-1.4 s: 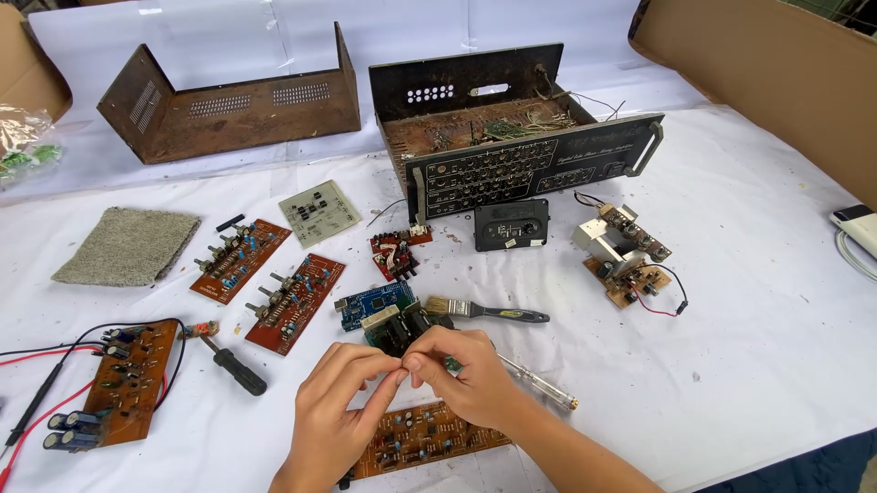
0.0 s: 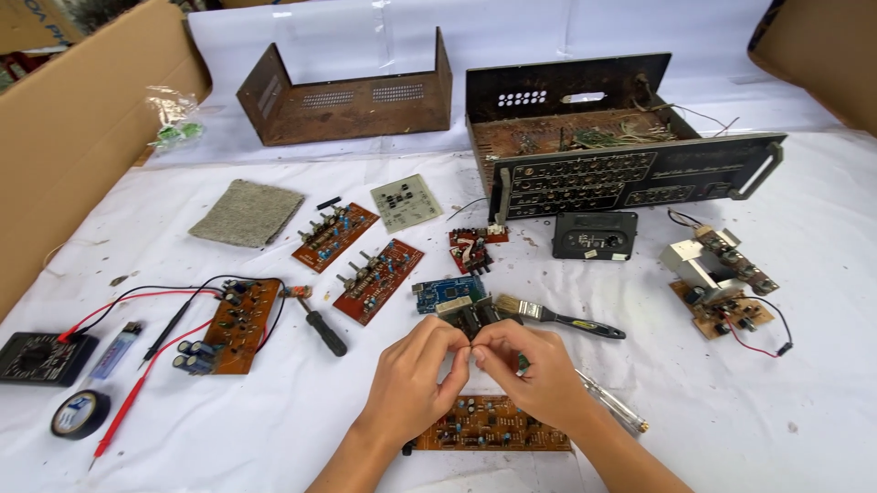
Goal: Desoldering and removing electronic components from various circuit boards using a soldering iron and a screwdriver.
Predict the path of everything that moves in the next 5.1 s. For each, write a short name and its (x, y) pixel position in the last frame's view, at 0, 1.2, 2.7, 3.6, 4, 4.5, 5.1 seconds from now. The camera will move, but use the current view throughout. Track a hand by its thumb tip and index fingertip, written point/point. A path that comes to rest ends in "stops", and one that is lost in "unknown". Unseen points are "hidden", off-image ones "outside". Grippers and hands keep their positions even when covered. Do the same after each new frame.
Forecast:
long brown circuit board with black jack: (489, 425) (489, 425) (489, 425) (487, 415) (483, 417) (484, 417) (473, 414)
left hand: (463, 353)/(461, 347) (412, 328)/(415, 310) (433, 330)/(437, 297) (475, 445)/(466, 406) (472, 451)/(478, 394) (463, 449)/(484, 380) (474, 412)/(467, 391)
right hand: (477, 356)/(478, 353) (552, 306)/(542, 333) (607, 160)/(590, 171) (522, 363)/(526, 364) (515, 395)/(510, 391) (516, 395)/(512, 391) (514, 405)/(512, 398)

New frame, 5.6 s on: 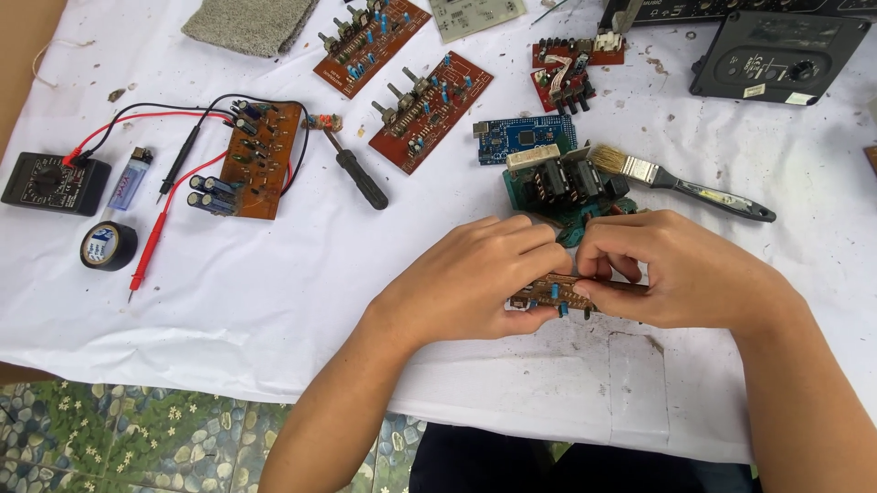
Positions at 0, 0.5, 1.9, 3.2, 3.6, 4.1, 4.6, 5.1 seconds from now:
long brown circuit board with black jack: (539, 292) (550, 270) (554, 300) (548, 292) stops
clear-handled tester screwdriver: (723, 278) (723, 278) (713, 155) (717, 376) (710, 373) stops
left hand: (546, 312)/(553, 274) (540, 333)/(563, 237) (556, 351)/(578, 266) (595, 342)/(612, 283) stops
right hand: (589, 300)/(602, 286) (697, 267)/(733, 264) (698, 182)/(736, 147) (716, 402)/(714, 381) (712, 389)/(711, 377) (706, 392)/(707, 375) (706, 398)/(697, 368) (709, 395)/(701, 370)

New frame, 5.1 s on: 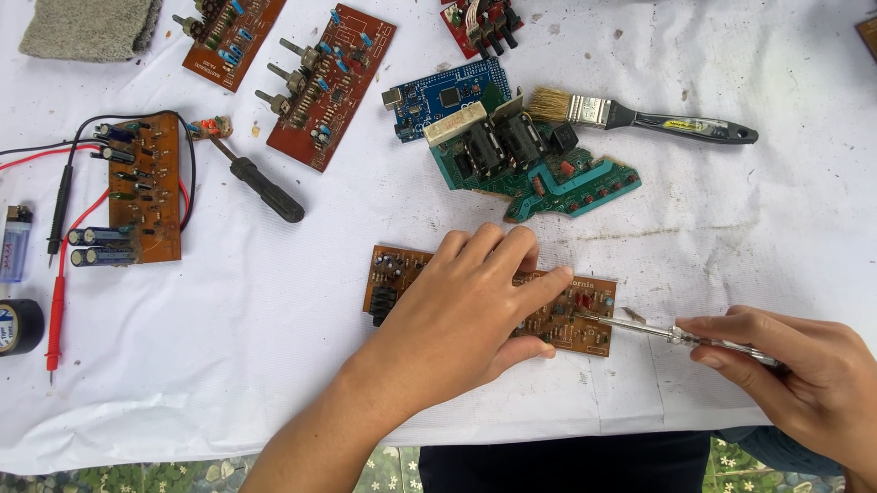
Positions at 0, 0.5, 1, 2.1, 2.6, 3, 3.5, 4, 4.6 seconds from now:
right hand: (701, 362)/(690, 335) (703, 359)/(694, 340) (696, 372)/(691, 341) (695, 353)/(688, 347) (693, 337)/(685, 346) (696, 332)/(691, 346) (696, 337)/(684, 343) (696, 320)/(687, 345) (698, 327)/(684, 341)

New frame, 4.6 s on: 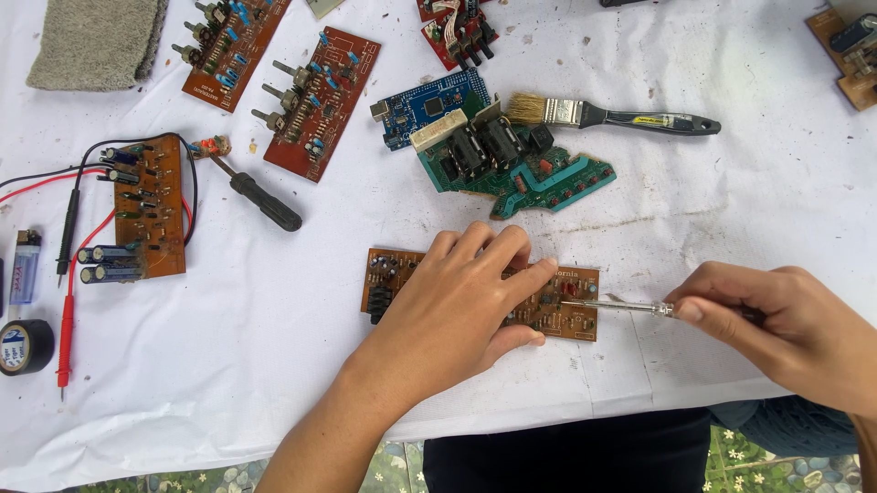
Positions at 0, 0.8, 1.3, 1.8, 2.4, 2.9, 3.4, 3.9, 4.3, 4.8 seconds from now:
clear-handled tester screwdriver: (677, 311) (673, 316) (669, 320) (663, 326) stops
right hand: (682, 309)/(671, 324) (680, 312)/(671, 333) (660, 350)/(679, 332) (655, 346)/(676, 335) (653, 343)/(668, 336) (653, 350)/(678, 328) (651, 346)/(673, 337) (654, 349)/(673, 325) stops

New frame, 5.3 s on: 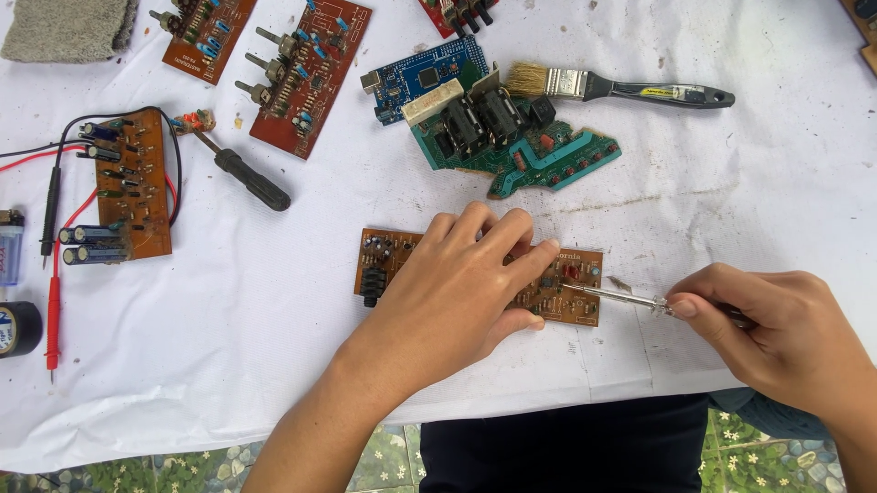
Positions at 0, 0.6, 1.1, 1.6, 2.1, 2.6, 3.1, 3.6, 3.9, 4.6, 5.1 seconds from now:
clear-handled tester screwdriver: (667, 307) (667, 308) (667, 307) (666, 310) (667, 311) (668, 307) (666, 306) (662, 307) (664, 307) outside (584, 240)
left hand: (540, 316)/(552, 246) (540, 317)/(549, 247) (541, 317)/(550, 248) (539, 315)/(551, 247) (541, 317)/(549, 249) (539, 315)/(552, 245) (540, 319)/(553, 248) (540, 315)/(553, 249) (540, 315)/(551, 248) (538, 331)/(545, 256) (520, 344)/(540, 274)
right hand: (675, 306)/(683, 314) (660, 328)/(677, 317) (660, 328)/(677, 315) (663, 331)/(679, 321) (667, 334)/(678, 316) (666, 326)/(674, 314) (659, 326)/(676, 315) (651, 325)/(669, 309) (653, 325)/(671, 312) outside (594, 201)/(568, 217)

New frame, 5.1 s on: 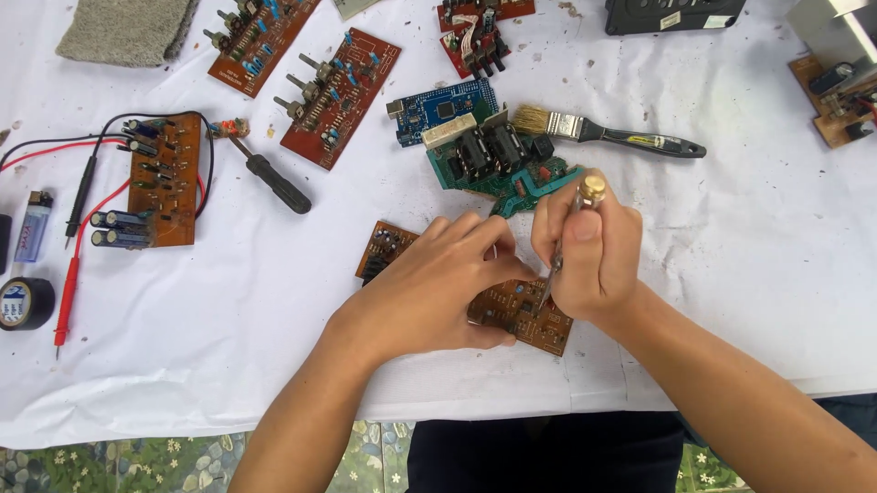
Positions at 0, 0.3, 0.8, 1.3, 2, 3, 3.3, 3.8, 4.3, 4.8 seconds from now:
clear-handled tester screwdriver: (565, 244) (555, 257) (530, 242) (529, 236) (513, 234) (502, 250) (506, 246) (609, 205) stops
left hand: (504, 343)/(525, 281) (501, 338)/(521, 282) (503, 340)/(515, 281) (504, 342)/(514, 282) (498, 340)/(502, 269) (501, 324)/(487, 292) (501, 326)/(485, 296) (542, 324)/(508, 290) (554, 306)/(538, 292) (551, 306)/(542, 296)
right hand: (574, 210)/(553, 226) (549, 261)/(540, 260) (511, 245)/(514, 264) (511, 237)/(512, 257) (485, 191)/(498, 225) (464, 202)/(464, 202) (477, 192)/(465, 191) (635, 137)/(601, 122) (621, 146)/(597, 121) (613, 143)/(591, 116)

